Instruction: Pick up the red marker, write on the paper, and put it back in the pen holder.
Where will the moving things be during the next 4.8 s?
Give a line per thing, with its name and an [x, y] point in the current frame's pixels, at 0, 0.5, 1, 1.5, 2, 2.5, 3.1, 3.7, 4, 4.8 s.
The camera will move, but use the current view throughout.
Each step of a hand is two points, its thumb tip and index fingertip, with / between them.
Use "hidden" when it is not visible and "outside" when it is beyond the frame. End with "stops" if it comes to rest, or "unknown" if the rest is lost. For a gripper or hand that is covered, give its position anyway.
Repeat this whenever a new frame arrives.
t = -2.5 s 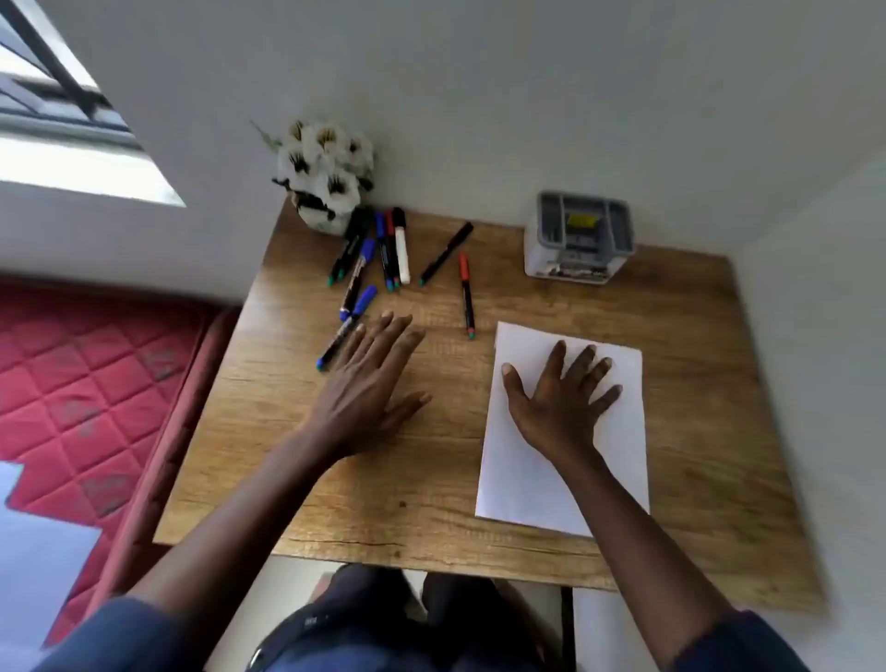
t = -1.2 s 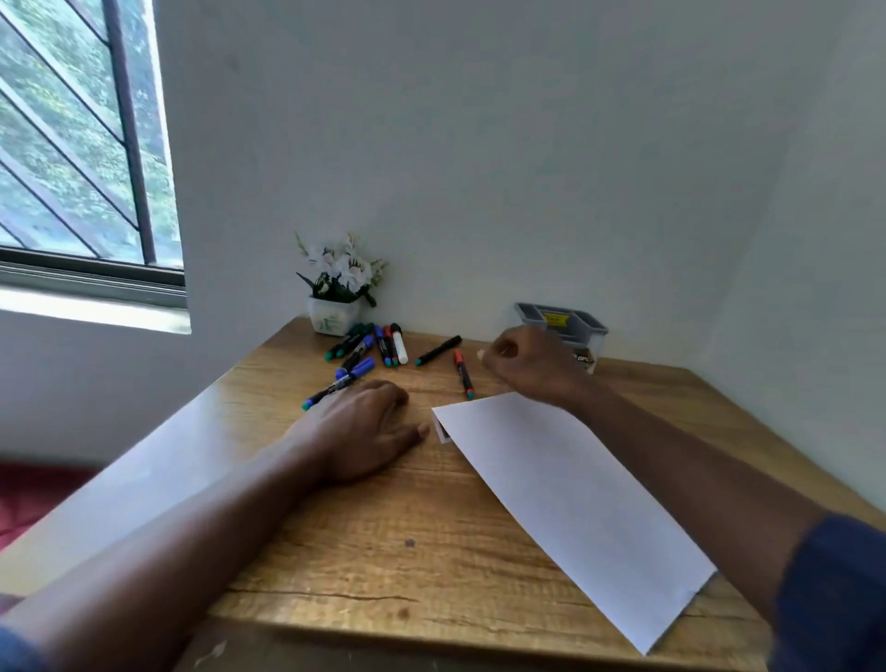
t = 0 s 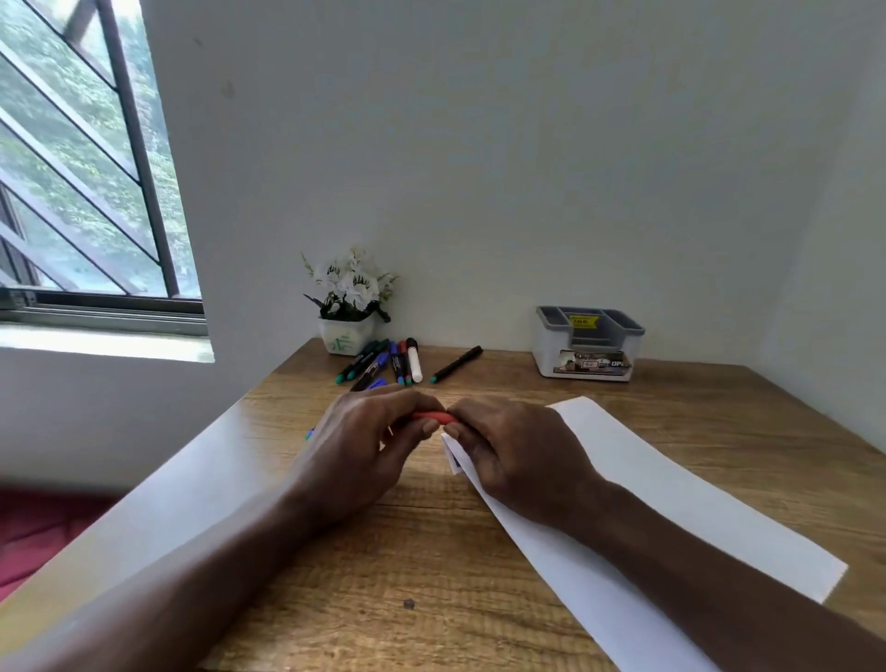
red marker with black barrel: [448, 418] [472, 426] [478, 428] [495, 413] [512, 373] [550, 429] [525, 439] [513, 423] [511, 423] [518, 420]
left hand: [436, 418]/[450, 406] [418, 411]/[428, 402] [444, 412]/[433, 397] [455, 448]/[448, 396] [456, 445]/[445, 391] [452, 437]/[441, 400] [435, 455]/[442, 402] stops
right hand: [447, 425]/[447, 426] [447, 449]/[467, 446] [450, 453]/[463, 444] [475, 414]/[464, 371] [504, 407]/[478, 392] [475, 424]/[458, 445] [445, 466]/[442, 457] [436, 461]/[448, 467] [435, 459]/[442, 467] [435, 454]/[449, 462]

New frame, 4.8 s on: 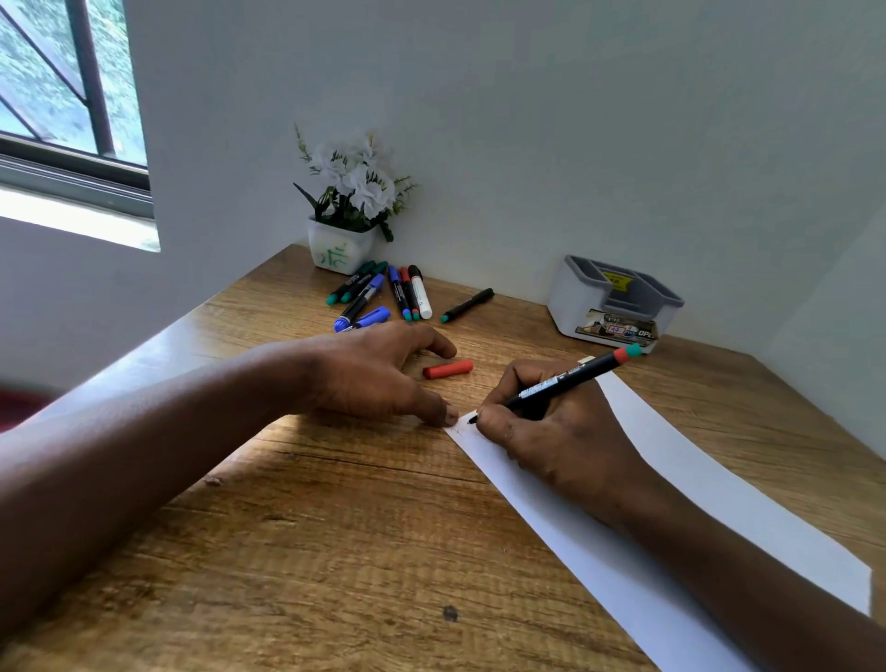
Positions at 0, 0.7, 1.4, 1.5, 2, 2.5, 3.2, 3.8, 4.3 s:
red marker with black barrel: [556, 384] [562, 380] [564, 381] [565, 379] [568, 379] [598, 372] [599, 366] [585, 365] [584, 363]
red marker cap: [447, 369] [447, 369] [447, 369] [447, 369] [447, 369] [447, 369] [465, 351] [490, 361] [507, 360]
left hand: [459, 412]/[463, 348] [457, 411]/[461, 347] [458, 411]/[461, 349] [459, 410]/[461, 349] [459, 410]/[461, 349] [466, 394]/[462, 346] [456, 348]/[471, 345] [478, 356]/[488, 353] [492, 351]/[490, 341]
right hand: [469, 415]/[485, 426] [476, 411]/[487, 422] [484, 413]/[495, 422] [486, 413]/[496, 424] [490, 405]/[498, 414] [512, 373]/[513, 372] [559, 358]/[532, 352] [535, 360]/[545, 364] [545, 357]/[534, 365]

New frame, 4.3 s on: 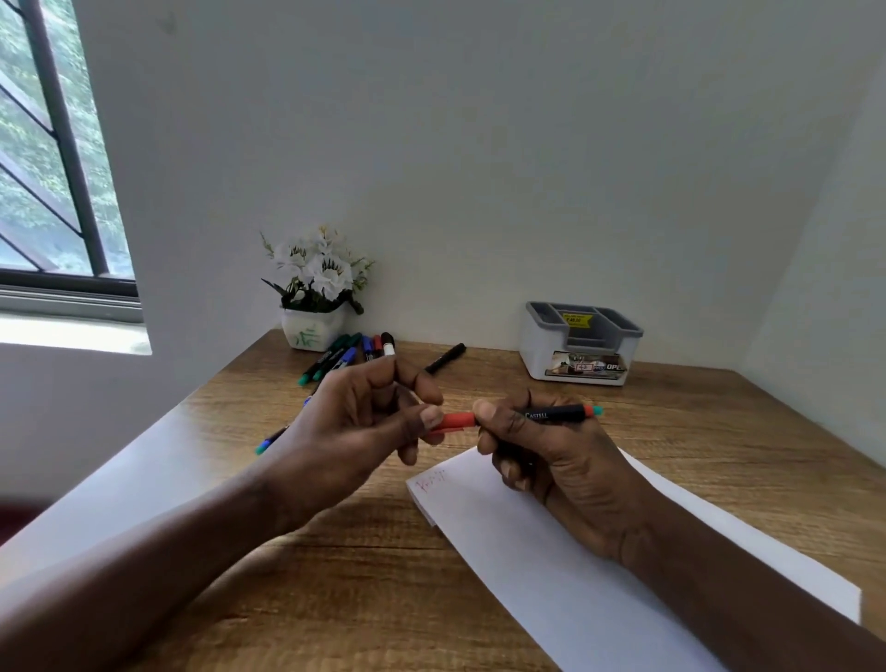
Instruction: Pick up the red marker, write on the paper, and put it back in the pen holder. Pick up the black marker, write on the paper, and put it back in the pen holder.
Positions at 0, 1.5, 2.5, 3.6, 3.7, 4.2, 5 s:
red marker with black barrel: [519, 416] [557, 392] [546, 292] stops
black marker with green end: [444, 359] [444, 359] [444, 359] [431, 338] [443, 308] [483, 390] [461, 395]
red marker cap: [454, 421] [557, 335] [546, 282] stops
slim black marker cap: [454, 352] [454, 352] [454, 352] hidden hidden [423, 405] [412, 409]
left hand: [434, 416]/[434, 405] [442, 468]/[456, 410] [440, 465]/[461, 422] [437, 465]/[458, 422] [436, 465]/[460, 423] [439, 458]/[444, 367] [431, 415]/[439, 397]
right hand: [482, 415]/[475, 424] [552, 371]/[550, 328] [535, 303]/[551, 272] [458, 343]/[439, 337] [459, 333]/[446, 323] [449, 383]/[450, 389] [451, 384]/[450, 383]

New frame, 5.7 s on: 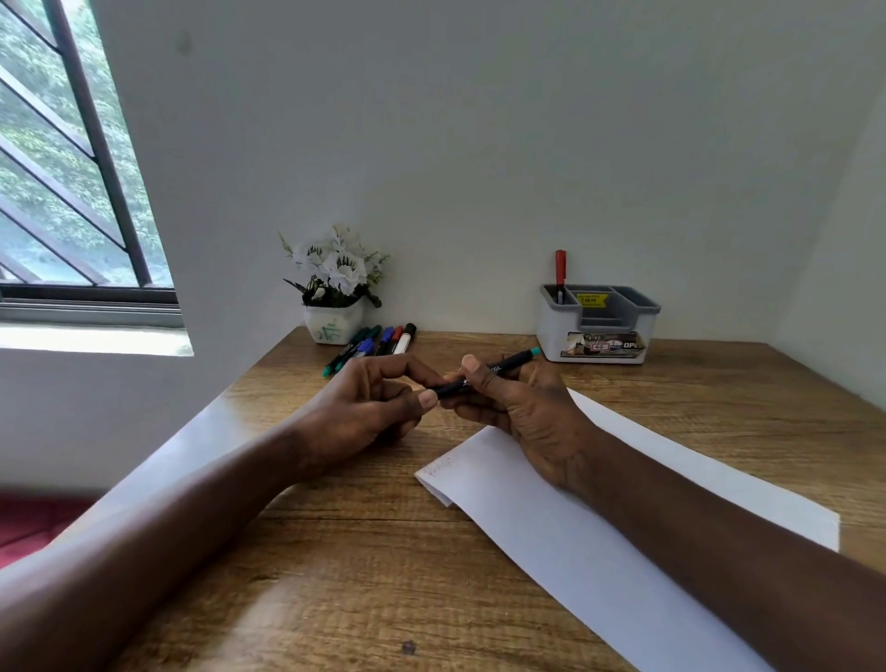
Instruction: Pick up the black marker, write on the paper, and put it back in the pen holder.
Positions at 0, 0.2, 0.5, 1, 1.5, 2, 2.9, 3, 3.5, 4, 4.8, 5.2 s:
black marker with green end: [473, 378] [480, 377] [496, 362] [518, 354] [514, 369] [489, 417] [478, 413] [476, 416] [482, 412] stops
slim black marker cap: [426, 395] [428, 394] [424, 387] [425, 417] [413, 417] stops
left hand: [433, 396]/[444, 390] [431, 393]/[445, 386] [427, 390]/[449, 372] [433, 418]/[430, 402] [450, 444]/[442, 397] [449, 442]/[446, 392] stops
right hand: [465, 361]/[453, 371] [464, 360]/[453, 370] [481, 344]/[468, 358] [518, 326]/[493, 345] [478, 354]/[488, 366] [472, 442]/[472, 437] [462, 444]/[471, 447] [461, 444]/[470, 448] [467, 442]/[476, 445] [472, 434]/[482, 440] [474, 431]/[488, 438] [479, 423]/[489, 435]

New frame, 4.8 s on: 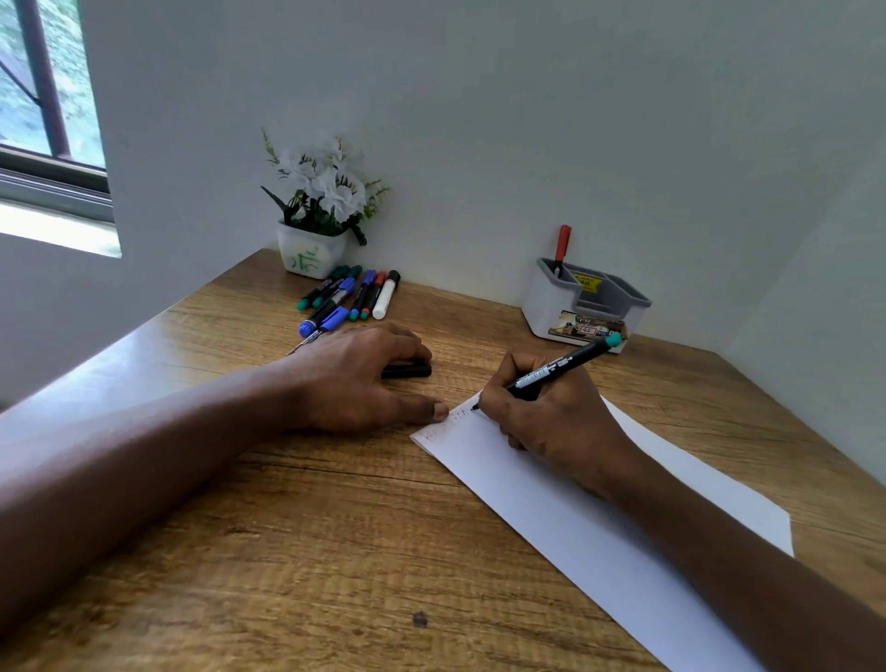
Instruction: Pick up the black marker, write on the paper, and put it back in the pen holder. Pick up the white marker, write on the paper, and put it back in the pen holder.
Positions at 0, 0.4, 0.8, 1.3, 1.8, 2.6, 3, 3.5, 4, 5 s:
black marker with green end: [547, 371] [550, 368] [548, 367] [550, 363] [557, 364] [532, 360] [536, 354] [550, 328] [593, 305] [558, 236]
slim black marker cap: [407, 370] [407, 370] [407, 370] [407, 370] [414, 372] [461, 359] [475, 362] [477, 334] [575, 267] [559, 232]
left hand: [451, 402]/[444, 348] [451, 400]/[442, 344] [449, 401]/[440, 345] [449, 399]/[443, 343] [420, 374]/[417, 363] [444, 362]/[455, 355] [458, 377]/[459, 363] [480, 354]/[476, 352] [454, 391]/[458, 345] [458, 386]/[459, 350]
right hand: [476, 394]/[490, 404] [482, 387]/[493, 401] [481, 386]/[492, 399] [487, 381]/[492, 393] [510, 348]/[482, 356] [501, 345]/[478, 350] [504, 342]/[500, 360] [546, 299]/[507, 319] [605, 282]/[584, 269] [558, 252]/[560, 234]

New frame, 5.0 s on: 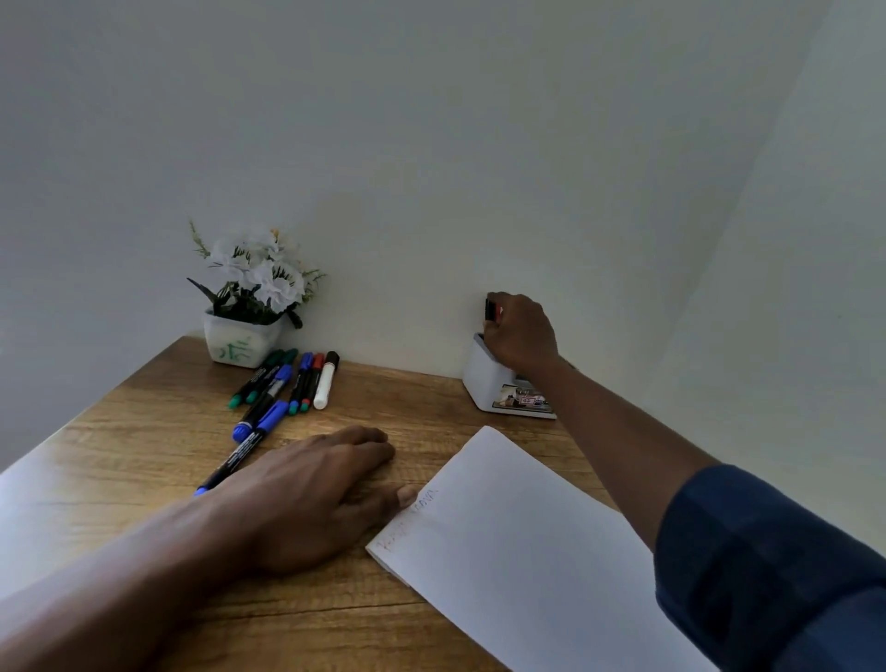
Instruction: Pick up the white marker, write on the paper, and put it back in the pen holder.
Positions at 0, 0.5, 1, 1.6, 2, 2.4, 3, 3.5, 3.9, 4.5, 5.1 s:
white whiteboard marker: [325, 381] [325, 381] [334, 387] [448, 314] [478, 412] [475, 424] [500, 421] [529, 418] [502, 450] [502, 466] [504, 474]
wide black whiteboard marker cap: [332, 358] [332, 358] [370, 360] [429, 364] [411, 431] [408, 437] [406, 458] [389, 464] [390, 485] stops
white paper: [526, 554] [526, 554] [526, 554] [526, 554] [526, 554] [526, 554] [526, 554] [526, 554] [526, 554] [542, 624] [549, 626]
left hand: [416, 487]/[409, 439] [412, 494]/[406, 437] [410, 496]/[404, 439] [414, 476]/[408, 415] [428, 456]/[441, 416] [424, 450]/[443, 429] [416, 458]/[451, 438] [406, 475]/[404, 452] [419, 487]/[403, 438] [419, 506]/[390, 435] [417, 506]/[391, 433]
right hand: [492, 328]/[491, 311] [400, 350]/[378, 334] [353, 383]/[337, 365] [436, 337]/[448, 329] [449, 413]/[442, 414] [452, 408]/[438, 416] [471, 407]/[468, 416] [487, 390]/[492, 411] [475, 416]/[447, 443] [450, 464]/[441, 472] [447, 503]/[463, 510]

